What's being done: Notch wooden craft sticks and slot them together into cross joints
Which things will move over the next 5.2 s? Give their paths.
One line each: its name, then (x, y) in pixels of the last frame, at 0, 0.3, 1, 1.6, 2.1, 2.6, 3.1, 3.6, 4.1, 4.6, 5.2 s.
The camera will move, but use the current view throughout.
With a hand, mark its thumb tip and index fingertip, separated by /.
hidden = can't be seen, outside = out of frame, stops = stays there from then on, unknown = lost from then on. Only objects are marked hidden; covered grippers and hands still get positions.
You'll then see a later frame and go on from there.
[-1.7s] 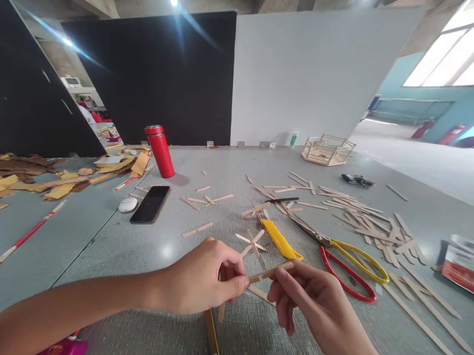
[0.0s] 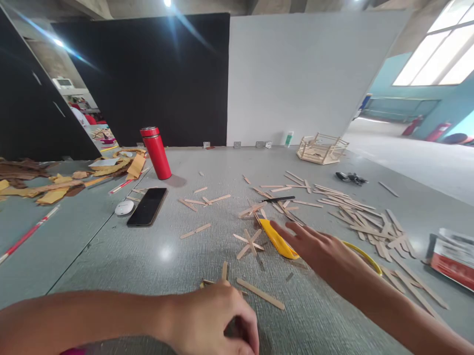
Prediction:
wooden craft stick: hidden (262, 320) (254, 290) (251, 286) (249, 281) (250, 287) stops
yellow utility knife: (276, 239) (276, 251) (291, 254) (310, 258) (305, 271) (304, 256) (302, 264) (298, 262) (300, 265) (295, 259) (282, 244)
wooden craft stick: (261, 294) (261, 294) (251, 269) (244, 258) (235, 246) stops
left hand: outside (251, 336)/(264, 317) (248, 319)/(259, 308) (236, 347)/(261, 312) outside/(265, 294) (239, 342)/(263, 308) (241, 341)/(264, 307) (241, 332)/(263, 304) (240, 329)/(263, 303) (242, 326)/(263, 303) (242, 321)/(263, 301)
right hand: (309, 244)/(270, 229) (291, 243)/(268, 245) unknown

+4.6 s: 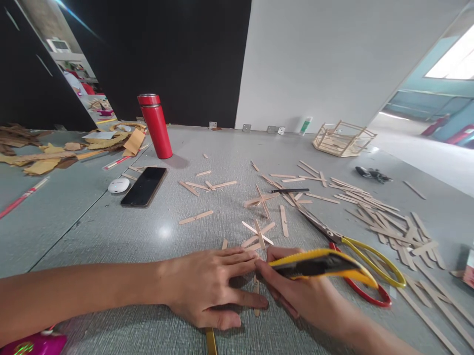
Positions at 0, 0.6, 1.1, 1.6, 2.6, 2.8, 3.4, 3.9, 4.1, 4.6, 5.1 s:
yellow utility knife: (318, 264) (303, 245) hidden hidden (311, 261) stops
slim gold and black craft knife: (211, 341) (211, 341) (211, 341) (211, 341) (240, 320) (318, 312) (329, 267) (313, 308) (311, 298) (310, 297) (303, 292)
wooden craft stick: (224, 245) (224, 245) (224, 245) (224, 245) (224, 245) (221, 303) (201, 255) (207, 253) stops
left hand: (244, 330)/(269, 306) (244, 325)/(269, 303) (239, 325)/(267, 306) (233, 262)/(249, 249) (222, 242)/(236, 256) (239, 296)/(242, 276) outside/(267, 316) outside/(273, 292) outside/(274, 289) outside/(273, 288) (240, 342)/(270, 283)

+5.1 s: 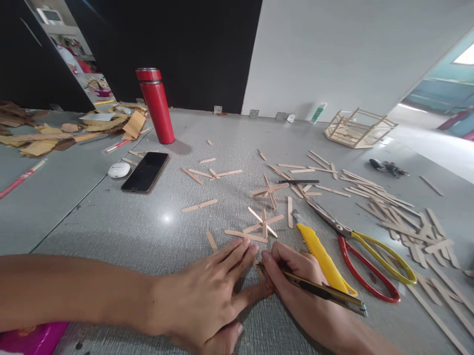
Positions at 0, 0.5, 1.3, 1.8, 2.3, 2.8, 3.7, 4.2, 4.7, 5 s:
left hand: (245, 332)/(278, 276) (247, 330)/(275, 277) (248, 330)/(276, 277) (247, 325)/(275, 278) (247, 326)/(273, 278) (246, 323)/(273, 279) (240, 325)/(273, 288) stops

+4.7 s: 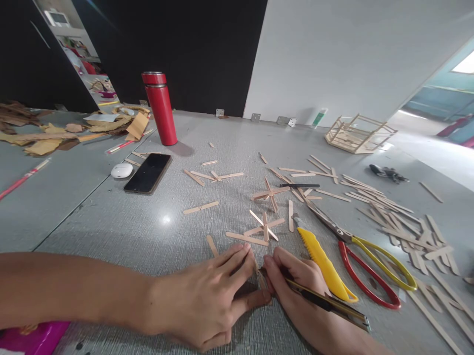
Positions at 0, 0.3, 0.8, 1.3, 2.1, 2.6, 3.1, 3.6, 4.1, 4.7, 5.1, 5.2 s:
slim gold and black craft knife: (318, 300) (314, 292) (317, 291) (312, 291) (315, 292) (311, 289) (312, 290) (317, 293) (318, 297) (314, 296) (321, 284) (325, 289)
left hand: (237, 325)/(272, 290) (240, 327)/(271, 289) (237, 326)/(272, 293) (240, 323)/(272, 290) (239, 322)/(273, 289) (240, 322)/(272, 289) (240, 322)/(271, 289) (238, 324)/(273, 291) (238, 323)/(273, 290) (238, 322)/(273, 289) (232, 323)/(270, 298) (231, 321)/(267, 303)

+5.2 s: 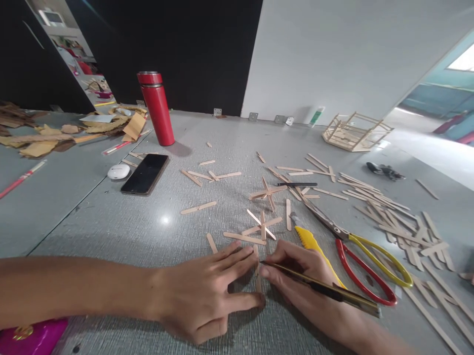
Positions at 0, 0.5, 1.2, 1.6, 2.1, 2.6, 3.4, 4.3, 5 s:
slim gold and black craft knife: (321, 287) (318, 274) (315, 278) (314, 278) (300, 262) (316, 269) (316, 287) (313, 286) (313, 284)
left hand: (229, 320)/(265, 302) (238, 323)/(267, 305) (234, 312)/(267, 307) (234, 312)/(267, 308) (235, 313)/(269, 306) (232, 313)/(268, 303) (244, 335)/(271, 294) (237, 323)/(270, 290) (237, 323)/(268, 292)
right hand: (260, 262)/(278, 280) (261, 256)/(279, 284) (258, 258)/(281, 283) (260, 257)/(283, 283) (257, 247)/(273, 281) (259, 253)/(272, 274) (260, 252)/(271, 284) (259, 257)/(275, 284) (258, 256)/(273, 280)

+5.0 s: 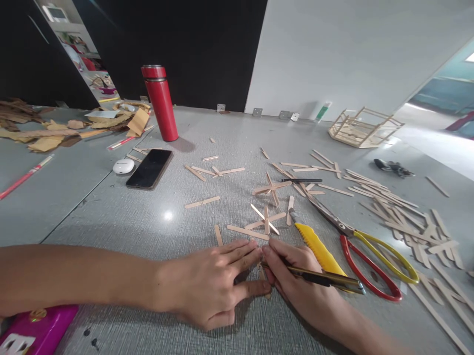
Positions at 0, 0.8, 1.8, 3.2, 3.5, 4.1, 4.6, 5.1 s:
left hand: (241, 314)/(271, 285) (242, 312)/(273, 286) (241, 311)/(273, 284) (241, 306)/(274, 284) stops
right hand: (262, 251)/(276, 274) (265, 242)/(276, 273) (266, 243)/(275, 273) (260, 249)/(276, 273) (263, 244)/(275, 273) (264, 245)/(276, 274) (262, 245)/(275, 271) (260, 248)/(274, 274)

